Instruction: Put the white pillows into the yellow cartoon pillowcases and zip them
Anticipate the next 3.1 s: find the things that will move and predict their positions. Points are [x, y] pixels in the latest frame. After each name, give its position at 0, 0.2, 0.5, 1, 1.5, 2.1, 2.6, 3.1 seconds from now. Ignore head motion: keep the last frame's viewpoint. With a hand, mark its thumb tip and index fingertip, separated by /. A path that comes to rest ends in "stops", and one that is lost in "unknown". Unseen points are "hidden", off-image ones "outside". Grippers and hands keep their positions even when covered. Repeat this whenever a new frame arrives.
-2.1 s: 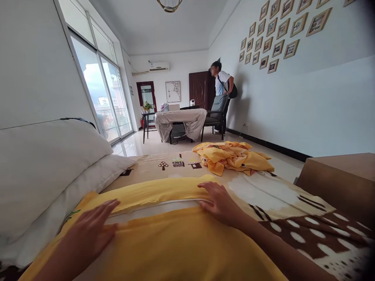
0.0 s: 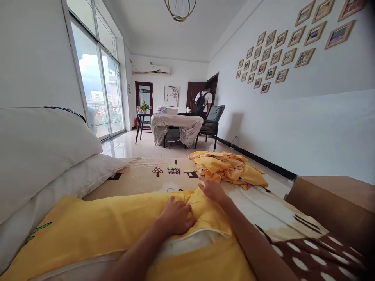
pillow in yellow cartoon pillowcase: [135, 238] [136, 236] [140, 234] [134, 236] [148, 226] [151, 246] [151, 249] [148, 254]
left hand: [197, 220]/[189, 216] [198, 221]/[188, 216] [199, 224]/[190, 223] [197, 220]/[188, 220] [214, 233]/[208, 237] [245, 226]/[244, 226] [242, 236]/[239, 235] [204, 241]/[210, 220]
right hand: [200, 187]/[199, 188] [199, 191]/[201, 190] [212, 185]/[211, 191] unknown

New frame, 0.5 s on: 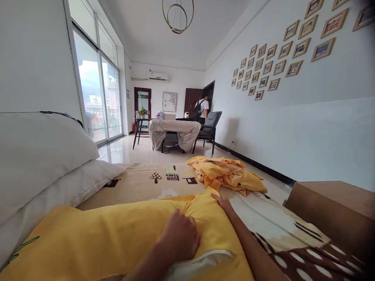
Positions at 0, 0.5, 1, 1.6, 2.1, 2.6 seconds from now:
pillow in yellow cartoon pillowcase: [138, 246] [132, 248] [146, 237] [150, 260] [149, 263] [146, 269]
left hand: [200, 233]/[190, 233] [198, 230]/[189, 230] [216, 244]/[210, 248] [248, 235]/[246, 236] [245, 246]/[241, 245] [206, 253]/[211, 229]

